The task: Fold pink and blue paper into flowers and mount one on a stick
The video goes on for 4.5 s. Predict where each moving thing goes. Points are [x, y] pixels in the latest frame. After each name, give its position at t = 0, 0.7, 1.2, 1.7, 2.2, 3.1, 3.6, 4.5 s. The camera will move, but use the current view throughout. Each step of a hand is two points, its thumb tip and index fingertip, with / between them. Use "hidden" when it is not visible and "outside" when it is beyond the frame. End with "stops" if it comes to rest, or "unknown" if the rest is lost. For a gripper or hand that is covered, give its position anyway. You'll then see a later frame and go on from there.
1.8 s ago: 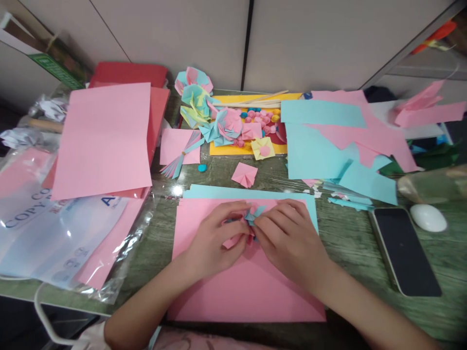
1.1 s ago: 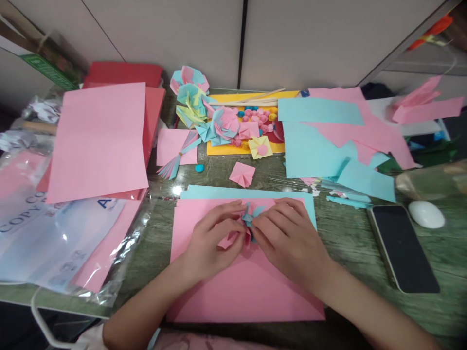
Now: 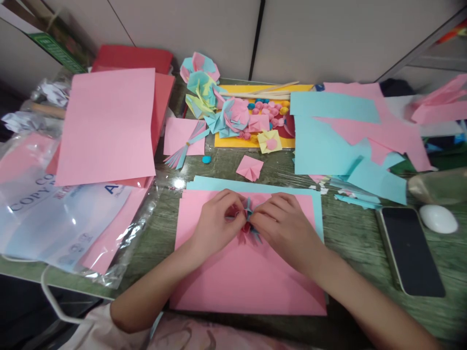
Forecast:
pink and blue folded paper flower: [248, 218] [251, 212] [253, 212] [250, 216] [248, 232] [244, 232] [247, 238] [244, 229]
left hand: [238, 213]/[244, 216] [247, 214]/[248, 197] [254, 219]/[251, 199] [249, 224]/[254, 199] [244, 232]/[257, 211] [242, 228]/[255, 204] [245, 232]/[259, 209] [240, 229]/[254, 203]
right hand: [255, 221]/[255, 226] [262, 213]/[263, 221] [262, 216]/[266, 219] [267, 221]/[262, 223] [263, 233]/[257, 234] [264, 230]/[254, 231] [258, 232]/[256, 235] [260, 237]/[249, 239]

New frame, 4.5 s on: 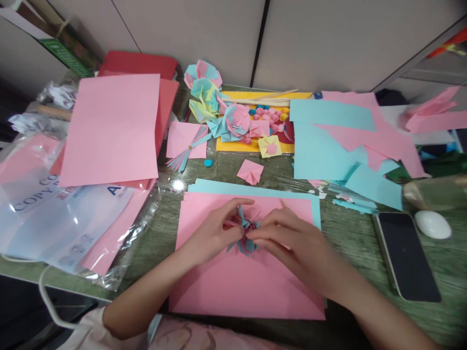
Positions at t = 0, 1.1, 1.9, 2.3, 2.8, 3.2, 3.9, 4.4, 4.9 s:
pink and blue folded paper flower: [245, 231] [248, 220] [248, 217] [246, 231] [262, 228] [260, 228] [261, 224] [266, 224] [265, 224]
left hand: [241, 231]/[255, 206] [241, 224]/[246, 191] [240, 200]/[247, 208] [239, 206]/[245, 222] [265, 253]/[255, 238] [246, 248]/[254, 250] [248, 256]/[262, 255] [249, 246]/[260, 247] [251, 252]/[263, 251]
right hand: [261, 239]/[250, 241] [319, 284]/[297, 277] [298, 261]/[286, 259] [257, 241]/[262, 237] [275, 224]/[282, 234] [282, 243]/[277, 234] [267, 232]/[268, 233] [270, 230]/[272, 235] [270, 234]/[275, 238]

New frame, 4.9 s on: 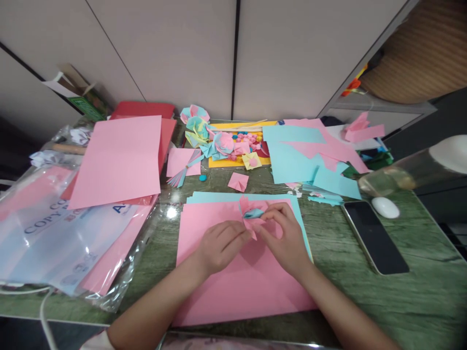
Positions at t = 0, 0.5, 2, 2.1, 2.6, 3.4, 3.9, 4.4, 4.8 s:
pink and blue folded paper flower: [252, 215] [252, 216] [255, 219] [254, 220] [256, 225] [256, 224] [256, 223] stops
left hand: [243, 238]/[253, 236] [241, 235]/[247, 235] [244, 244]/[254, 241] [243, 244]/[254, 240] [247, 230]/[249, 231] [250, 233]/[253, 234] [252, 236]/[254, 235] [250, 248]/[256, 244] [245, 244]/[254, 240]
right hand: [257, 223]/[261, 226] [254, 225]/[264, 226] [256, 224]/[252, 219] [254, 223]/[252, 219] [255, 230]/[261, 230] [257, 229]/[264, 233] [256, 228]/[262, 232] [257, 226]/[263, 229] [256, 225]/[260, 228]

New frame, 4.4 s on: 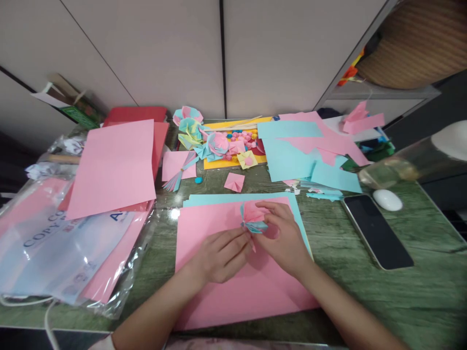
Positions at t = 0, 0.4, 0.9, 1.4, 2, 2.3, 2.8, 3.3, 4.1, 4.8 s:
pink and blue folded paper flower: [253, 221] [252, 222] [251, 222] [250, 223] [250, 223] [247, 216] [246, 228] [250, 233] [245, 225] [242, 220]
left hand: [244, 252]/[251, 247] [240, 248]/[249, 244] [242, 244]/[248, 240] [246, 252]/[249, 252] [242, 247]/[246, 248] [232, 232]/[239, 232] [236, 220]/[230, 220] [240, 226]/[237, 227] [235, 213]/[230, 216] [233, 212]/[227, 214]
right hand: [253, 228]/[259, 231] [251, 228]/[255, 230] [251, 225]/[252, 228] [253, 230]/[258, 225] [255, 228]/[257, 226] [262, 222]/[262, 224] [261, 229]/[257, 216] [263, 232]/[256, 225] [257, 226]/[255, 213] [255, 225]/[258, 196]

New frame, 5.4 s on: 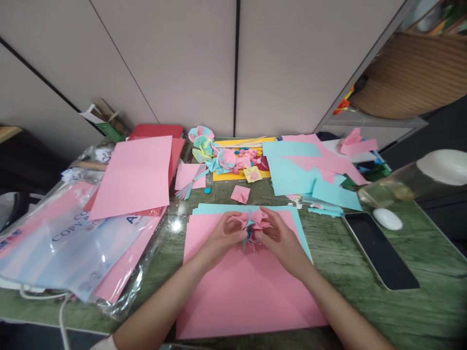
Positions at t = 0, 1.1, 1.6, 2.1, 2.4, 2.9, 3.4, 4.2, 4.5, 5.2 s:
pink and blue folded paper flower: [251, 227] [247, 235] [253, 228] [253, 236] [252, 236] [250, 239] [248, 233] [251, 237] [251, 237] [254, 245]
left hand: [247, 230]/[243, 218] [237, 219]/[246, 226] [238, 222]/[238, 224] [247, 236]/[241, 239] [248, 235]/[242, 235] [246, 233]/[241, 238] [241, 227]/[239, 234] [245, 231]/[240, 238] [245, 231]/[241, 238] [242, 239]/[252, 230]
right hand: [257, 231]/[260, 210] [261, 244]/[249, 240] [271, 228]/[271, 233] [265, 231]/[265, 238] [265, 232]/[264, 237] [263, 229]/[263, 237] [267, 231]/[266, 228] [260, 236]/[259, 238] stops

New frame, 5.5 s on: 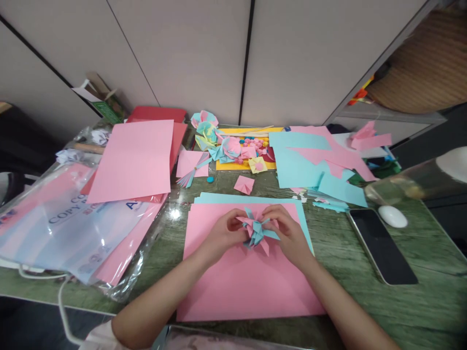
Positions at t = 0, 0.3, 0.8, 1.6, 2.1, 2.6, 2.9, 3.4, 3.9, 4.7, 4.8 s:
pink and blue folded paper flower: [256, 230] [251, 222] [257, 221] [263, 230] [254, 234] [252, 244] stops
left hand: [252, 234]/[250, 222] [244, 225]/[241, 219] [257, 225]/[255, 213] [255, 230]/[260, 222] [253, 227]/[257, 222] [254, 236]/[253, 238] stops
right hand: [265, 223]/[263, 224] [254, 237]/[264, 212] [264, 227]/[261, 214] [282, 226]/[269, 227] [264, 234]/[257, 237] [262, 242]/[256, 245] [263, 244]/[257, 247] [262, 241]/[256, 243] [265, 244]/[259, 245] stops

